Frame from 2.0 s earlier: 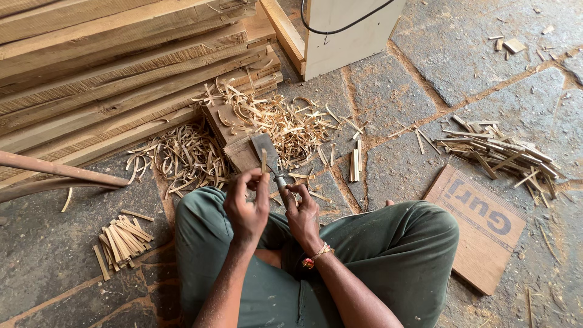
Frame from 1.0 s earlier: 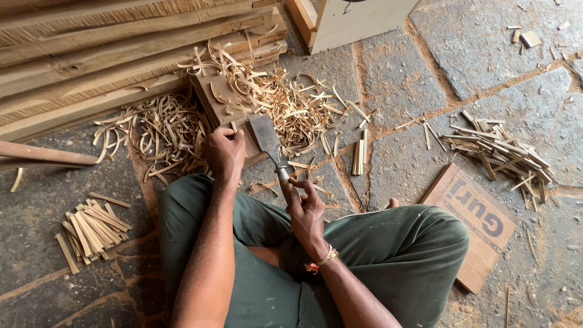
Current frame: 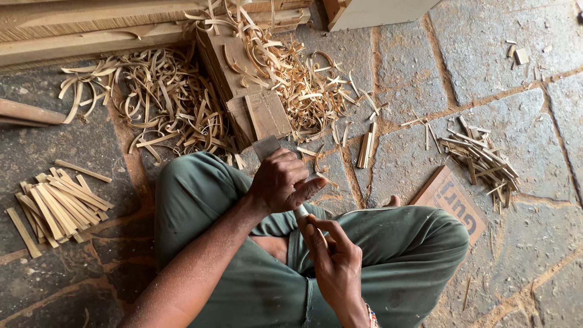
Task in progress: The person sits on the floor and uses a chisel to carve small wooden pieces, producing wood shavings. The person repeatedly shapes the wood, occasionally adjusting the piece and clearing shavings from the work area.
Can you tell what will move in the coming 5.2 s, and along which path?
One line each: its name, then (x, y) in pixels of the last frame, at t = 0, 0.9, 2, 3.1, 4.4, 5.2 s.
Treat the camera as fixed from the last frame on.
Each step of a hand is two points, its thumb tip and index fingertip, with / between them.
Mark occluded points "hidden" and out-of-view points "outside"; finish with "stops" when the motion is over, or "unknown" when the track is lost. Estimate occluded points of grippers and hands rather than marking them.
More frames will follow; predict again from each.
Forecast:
wide-bladed chisel: (291, 191) (280, 180) (285, 154) (294, 178) (275, 176) (297, 154)
thin wooden strip: (252, 116) (252, 116) (237, 102) (244, 116) (244, 116) (236, 108)
left hand: (324, 184)/(291, 189) (313, 184)/(311, 151) (239, 112)/(236, 116) (314, 167)/(301, 167) (303, 165)/(302, 142) (245, 115)/(236, 116)
right hand: (312, 230)/(310, 220) (298, 219)/(298, 220) (296, 182)/(295, 178) (315, 216)/(311, 208) (293, 209)/(291, 209) (308, 185)/(305, 176)

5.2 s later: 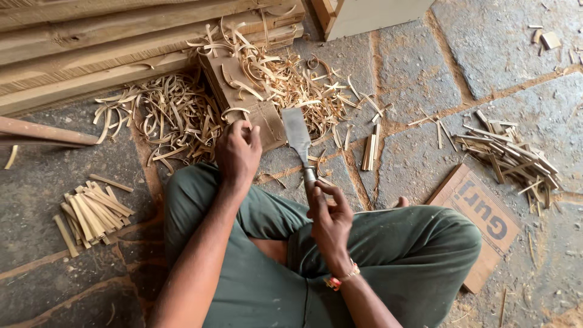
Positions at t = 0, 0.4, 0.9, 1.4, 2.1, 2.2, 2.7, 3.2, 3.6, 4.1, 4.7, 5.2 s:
wide-bladed chisel: (306, 162) (292, 162) (287, 162) (285, 163) (285, 166) (285, 166) (284, 168) (286, 168) (297, 168) (295, 197) (295, 201) (290, 199)
thin wooden strip: (248, 123) (219, 131) (210, 119) (247, 119) (234, 117) (234, 117) (236, 122) (237, 120) (244, 125) (254, 133) stops
left hand: (256, 128)/(249, 130) (228, 137)/(225, 144) (216, 131)/(215, 130) (247, 130)/(244, 128) (238, 127)/(233, 123) (239, 127)/(233, 126) (241, 133)/(240, 135) (244, 131)/(242, 133) (263, 128)/(262, 142) (322, 192)/(300, 193) (327, 202)/(317, 182) (319, 202)/(317, 165)
right hand: (318, 191)/(316, 183) (301, 188)/(302, 181) (296, 188)/(297, 183) (294, 190)/(294, 184) (292, 194)/(293, 189) (293, 194)/(293, 188) (292, 195)/(294, 192) (294, 196)/(295, 192) (312, 198)/(309, 190) (321, 229)/(318, 222) (319, 232)/(316, 231) (310, 233)/(313, 238)

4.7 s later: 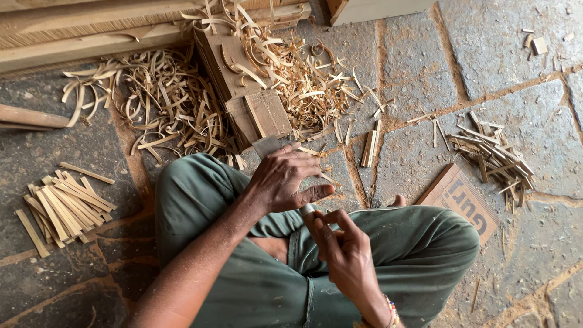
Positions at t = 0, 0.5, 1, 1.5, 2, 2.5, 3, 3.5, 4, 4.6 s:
wide-bladed chisel: (295, 191) (288, 189) (273, 151) (287, 140) (263, 133) (257, 132) (263, 131) (263, 136) (255, 141) (217, 141)
thin wooden strip: (254, 117) (254, 117) (246, 111) (240, 105) (234, 128) (245, 137) (81, 147) (16, 202) hidden hidden
left hand: (329, 194)/(317, 172) (319, 193)/(315, 153) (302, 132)/(303, 100) (241, 102)/(227, 106) (239, 124)/(236, 120) (238, 133)/(236, 127) (80, 147)/(75, 141) (15, 193)/(10, 193) (23, 161)/(32, 154) (348, 122)/(338, 117)
right hand: (320, 225)/(316, 222) (309, 225)/(312, 229) (288, 178)/(288, 179) (300, 169)/(297, 164) (275, 159)/(276, 154) (268, 158)/(272, 150) (272, 157)/(276, 149) (274, 161)/(279, 151) (259, 168)/(269, 161) (213, 177)/(224, 173)

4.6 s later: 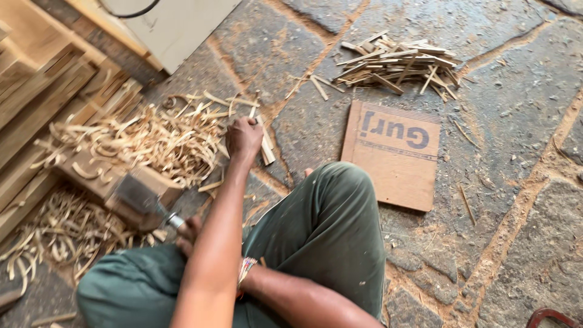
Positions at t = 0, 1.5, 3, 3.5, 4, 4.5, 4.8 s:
wide-bladed chisel: (167, 215) (193, 192) (208, 184) (207, 187) (210, 189) (213, 186) (214, 186)
thin wooden strip: (262, 138) (174, 221) (141, 199) (147, 188) (145, 189) (156, 191) (155, 190)
left hand: (264, 120)/(256, 122) (184, 200)/(173, 182) (163, 201)/(151, 201) (167, 184)/(163, 188) (166, 180)/(160, 189) (157, 182)/(158, 190) (164, 181)/(165, 189)
right hand: (182, 245)/(191, 235) (214, 220)/(214, 197) (220, 215)/(233, 197) (218, 216)/(230, 199) (220, 219)/(233, 202) (223, 215)/(235, 200) (225, 215)/(236, 198)

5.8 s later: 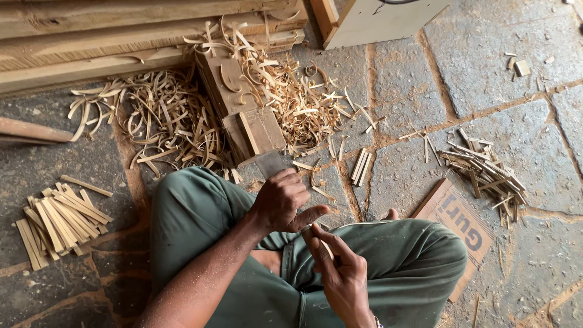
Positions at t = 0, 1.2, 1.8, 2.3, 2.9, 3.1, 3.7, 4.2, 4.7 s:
wide-bladed chisel: (296, 210) (291, 206) (272, 167) (309, 187) (295, 202) (294, 202) (292, 203) (272, 163) (286, 154)
left hand: (327, 213)/(293, 209) (321, 213)/(312, 197) (301, 160)/(297, 131) (328, 205)/(327, 176) (325, 199)/(304, 192) (324, 198)/(300, 195) (321, 201)/(319, 176) (300, 156)/(307, 117) (207, 106)/(196, 98)
right hand: (315, 243)/(315, 227) (310, 248)/(308, 236) (285, 195)/(285, 189) (329, 226)/(325, 214) (318, 240)/(314, 228) (317, 240)/(313, 229) (314, 243)/(309, 239) (292, 206)/(291, 207) (297, 185)/(296, 176)

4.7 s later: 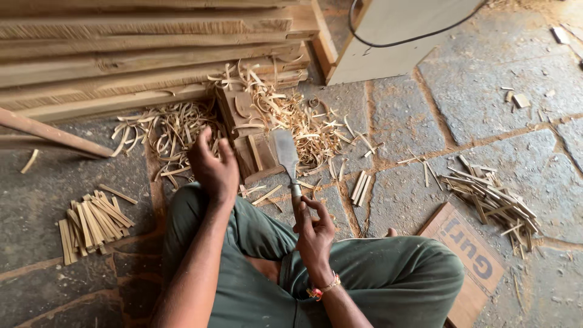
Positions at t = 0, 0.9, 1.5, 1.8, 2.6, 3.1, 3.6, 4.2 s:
wide-bladed chisel: (292, 178) (284, 179) (276, 178) (274, 177) (273, 178) stops
thin wooden strip: (255, 153) (253, 137) (245, 134) (244, 133) (243, 132) (242, 133) stops
left hand: (225, 133)/(216, 127) (254, 145)/(251, 143) (243, 140)/(231, 139) (243, 141)/(230, 138) (244, 138)/(230, 137) (242, 139)/(228, 137) (242, 140)/(229, 139) (244, 137)/(229, 134)
right hand: (302, 206)/(302, 198) (287, 200)/(292, 196) (283, 199)/(281, 199) (282, 199)/(279, 201) (279, 196)/(280, 198) stops

